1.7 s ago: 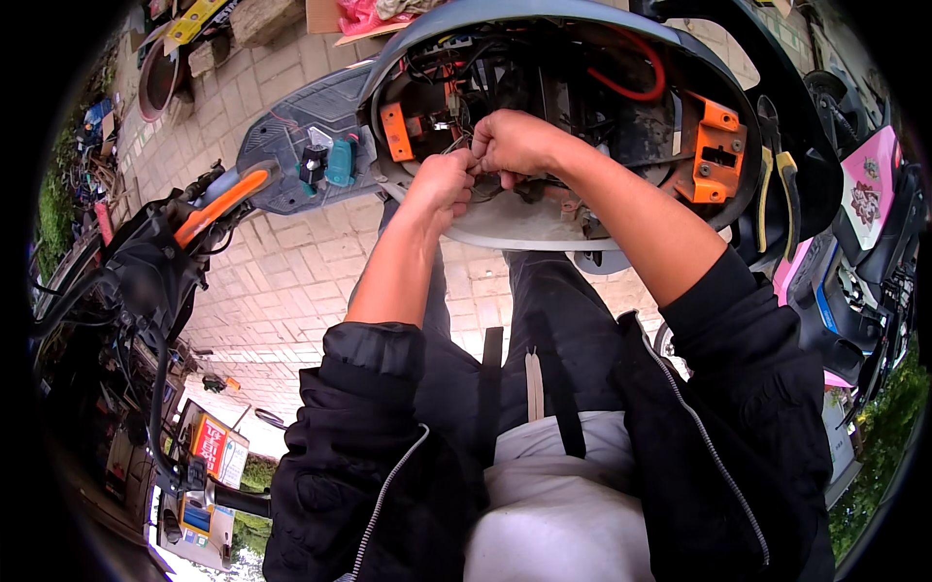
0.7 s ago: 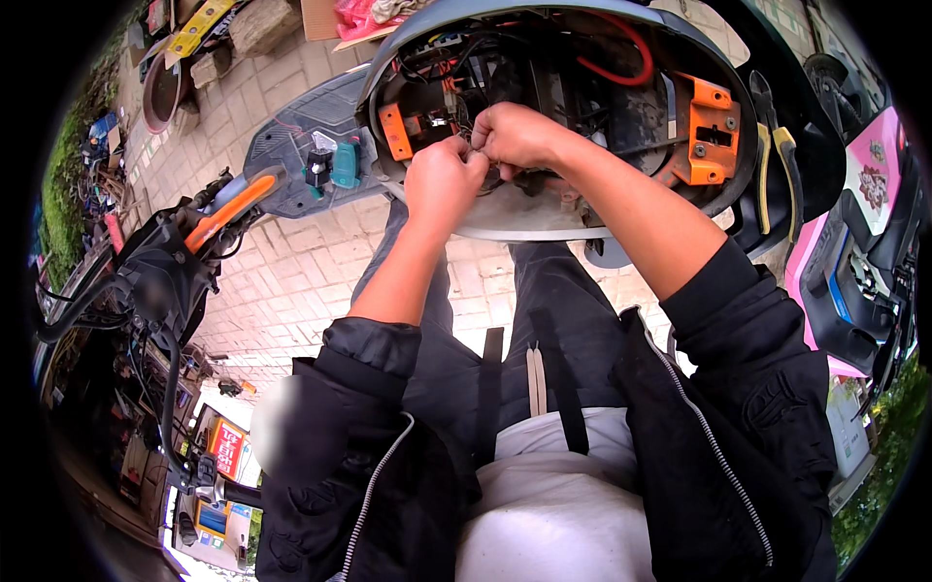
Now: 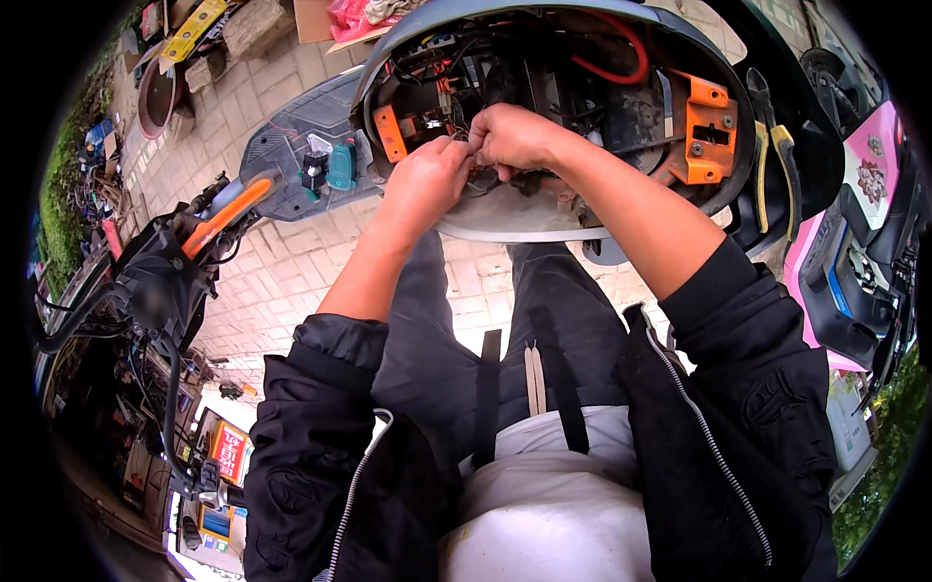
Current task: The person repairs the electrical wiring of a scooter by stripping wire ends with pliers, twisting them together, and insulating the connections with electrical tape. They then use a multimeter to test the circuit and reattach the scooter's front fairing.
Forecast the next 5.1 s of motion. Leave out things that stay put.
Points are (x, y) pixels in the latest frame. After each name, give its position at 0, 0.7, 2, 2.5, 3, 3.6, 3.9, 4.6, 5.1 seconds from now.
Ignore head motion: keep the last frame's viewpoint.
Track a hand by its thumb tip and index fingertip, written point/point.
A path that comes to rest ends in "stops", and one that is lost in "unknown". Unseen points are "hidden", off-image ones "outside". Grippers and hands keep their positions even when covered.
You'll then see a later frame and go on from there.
thin scooter wires with white connector: (473, 151) (471, 153) (479, 159) (495, 171) (489, 177) (497, 174) (492, 171) (487, 178) (473, 178)
left hand: (469, 163)/(465, 153) (464, 164)/(463, 153) (470, 170)/(470, 170) (488, 178)/(491, 165) (492, 173)/(491, 178) (508, 180)/(508, 175) (503, 179)/(501, 176) (494, 183)/(493, 178) (484, 192)/(483, 170)
right hand: (481, 162)/(479, 157) (479, 163)/(481, 156) (502, 169)/(492, 160) (511, 168)/(509, 158) (503, 168)/(503, 159) (521, 176)/(520, 162) stops

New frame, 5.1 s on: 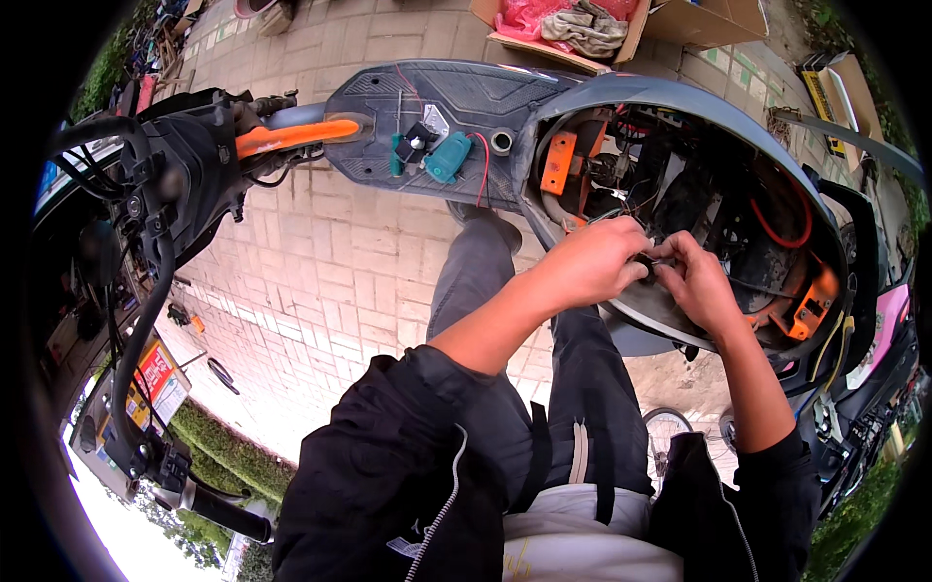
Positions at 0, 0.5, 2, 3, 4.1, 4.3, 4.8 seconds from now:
black electrical tape roll: (501, 141) (506, 141) (703, 244) (709, 247) (708, 260) (711, 282) (650, 310)
left hand: (644, 272)/(649, 251) (498, 159)/(502, 121) (678, 268)/(698, 225) (674, 242)/(680, 233) (676, 249)/(679, 240) (665, 277)/(675, 261) (615, 274)/(604, 280)
right hand: (662, 273)/(665, 255) (605, 338)/(612, 322) (719, 265)/(719, 238) (695, 283)/(708, 253) (701, 285)/(700, 268) (687, 312)/(702, 286) (637, 331)/(630, 314)

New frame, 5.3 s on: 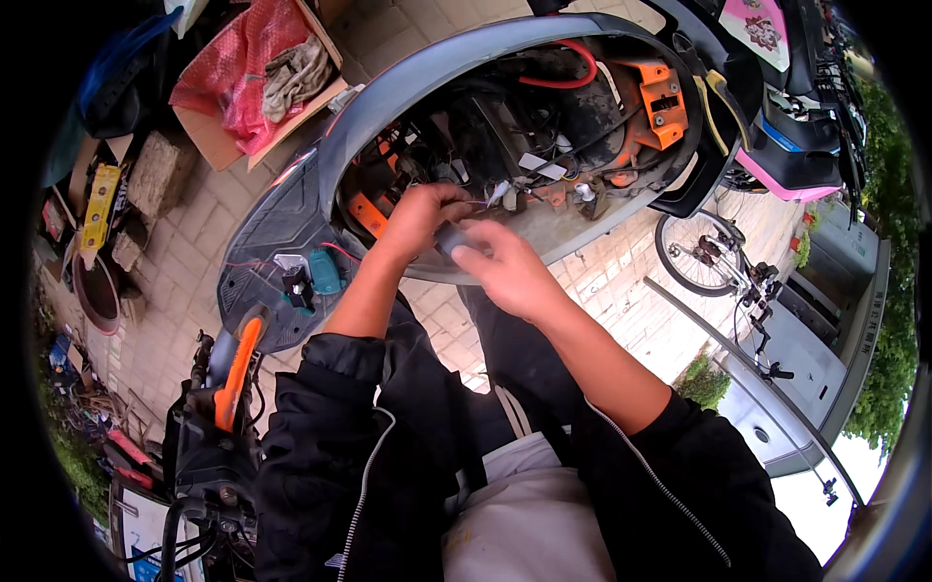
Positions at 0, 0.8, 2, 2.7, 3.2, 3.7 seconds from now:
black electrical tape roll: (451, 242) (478, 232) (484, 230) (479, 223) (478, 221) (464, 183)
thin scooter wires with white connector: (478, 202) (475, 201) (476, 203) (477, 204) (476, 200) (459, 206)
left hand: (466, 209)/(467, 206) (459, 203)/(463, 205) (461, 209)/(468, 208) (458, 215)/(470, 206) (461, 215)/(473, 204) (454, 214)/(446, 186)
right hand: (456, 253)/(465, 251) (476, 228)/(495, 232) (480, 229)/(494, 241) (478, 231)/(491, 243) (478, 236)/(484, 232) (475, 202)/(481, 173)

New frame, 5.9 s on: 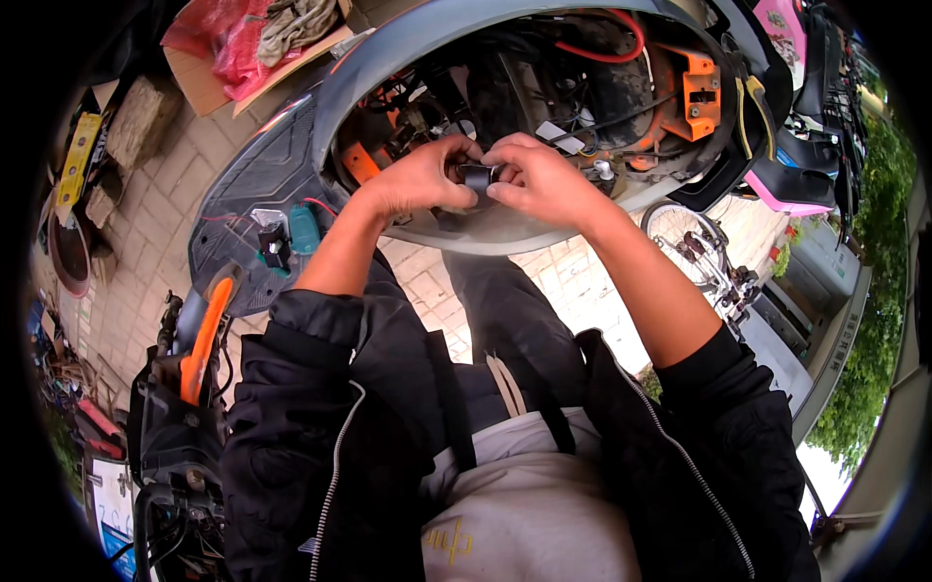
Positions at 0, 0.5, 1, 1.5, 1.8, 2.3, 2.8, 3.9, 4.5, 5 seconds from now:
black electrical tape roll: (476, 179) (472, 182) (473, 150) (479, 155) (479, 180) (463, 176) (441, 139) (492, 142) (416, 326) hidden
thin scooter wires with white connector: hidden hidden hidden hidden hidden hidden (468, 162) (479, 156) (486, 172) (491, 170)
left hand: (473, 200)/(480, 167) (464, 141)/(474, 155) (469, 151)/(464, 131) (462, 175)/(475, 135) (464, 169)/(483, 140) (455, 167)/(475, 159) (471, 163)/(477, 172) (479, 162)/(478, 170) (475, 183)/(468, 179) (475, 179)/(473, 171)
right hand: (499, 196)/(489, 166) (488, 208)/(484, 151) (484, 173)/(494, 136) (505, 172)/(491, 139) (498, 171)/(488, 151) (472, 208)/(482, 153) (469, 148)/(467, 118) (505, 169)/(510, 142) (424, 341)/(416, 318) (318, 197)/(318, 181)

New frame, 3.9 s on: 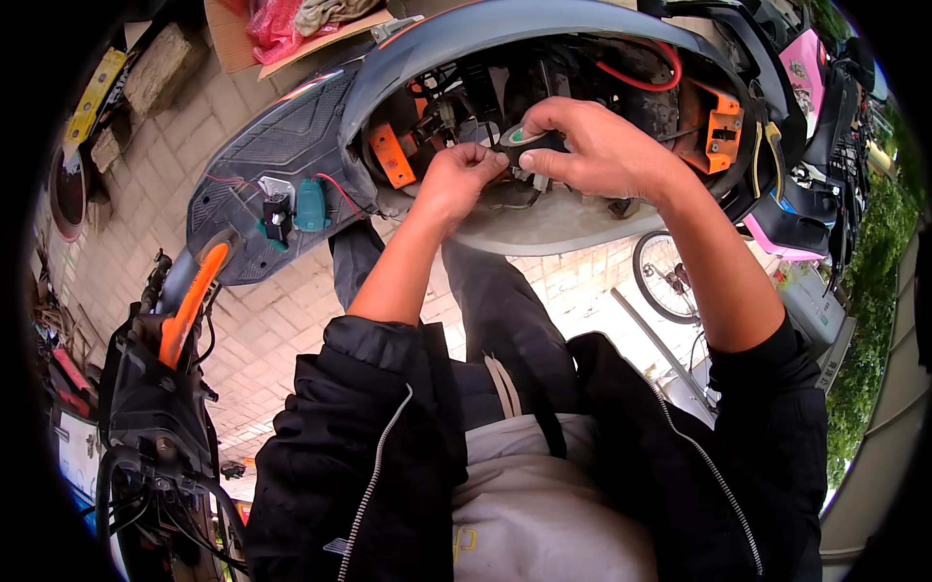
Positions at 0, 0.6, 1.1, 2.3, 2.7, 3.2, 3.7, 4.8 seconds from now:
black electrical tape roll: (532, 143) (417, 304) hidden hidden (333, 166) stops
thin scooter wires with white connector: (504, 157) (508, 174) (514, 172) (509, 181) (509, 183) (514, 179) (508, 161) (505, 165)
left hand: (503, 163)/(500, 171) (496, 182)/(489, 178) (497, 178)/(497, 170) (490, 187)/(491, 185) (495, 176)/(496, 185) (495, 186)/(488, 192) (481, 114)/(478, 124) (471, 163)/(454, 150)
right hand: (536, 171)/(541, 147) (421, 333)/(416, 308) (331, 174)/(334, 159) (549, 200)/(544, 194) (551, 211)/(536, 187) (569, 213)/(575, 198) (560, 207)/(573, 195) (555, 157)/(558, 148)

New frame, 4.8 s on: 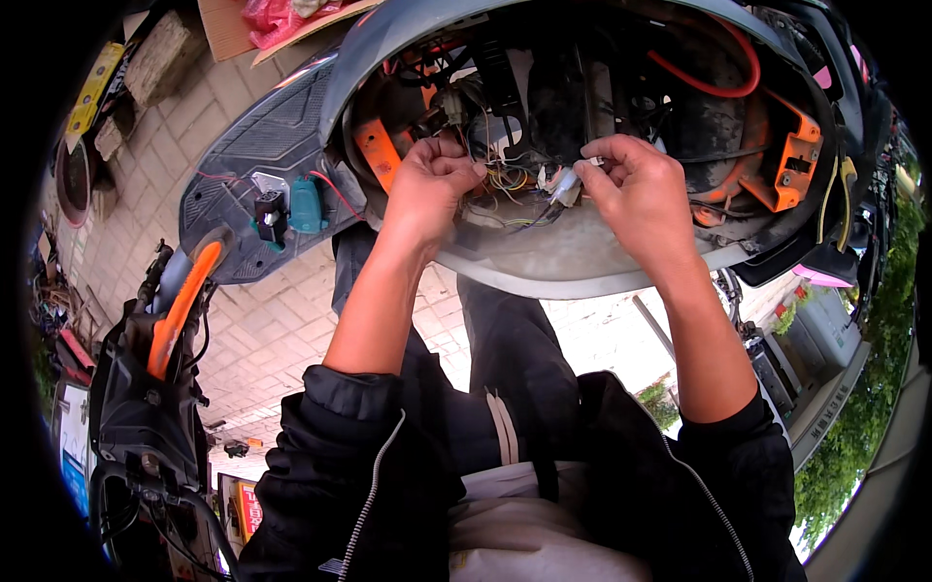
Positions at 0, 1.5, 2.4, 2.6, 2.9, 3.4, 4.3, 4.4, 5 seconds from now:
thin scooter wires with white connector: (524, 175) (499, 204) hidden hidden hidden hidden hidden hidden hidden
black scooter front fairing: (119, 346) (119, 346) (119, 346) (119, 346) (119, 346) (119, 346) (134, 350) (138, 350) (124, 398)
left hand: (483, 168)/(464, 150) (407, 197)/(375, 166) (332, 468)/(344, 456) (329, 488)/(333, 482) (281, 530)/(275, 517) (221, 516)/(221, 513) (119, 417)/(101, 386) (120, 418)/(102, 387) (117, 456)/(110, 433)
right hand: (588, 170)/(593, 158) (552, 215)/(559, 207) (439, 414)/(442, 385) (352, 473)/(345, 456) (303, 575)/(286, 573) outside outside outside outside

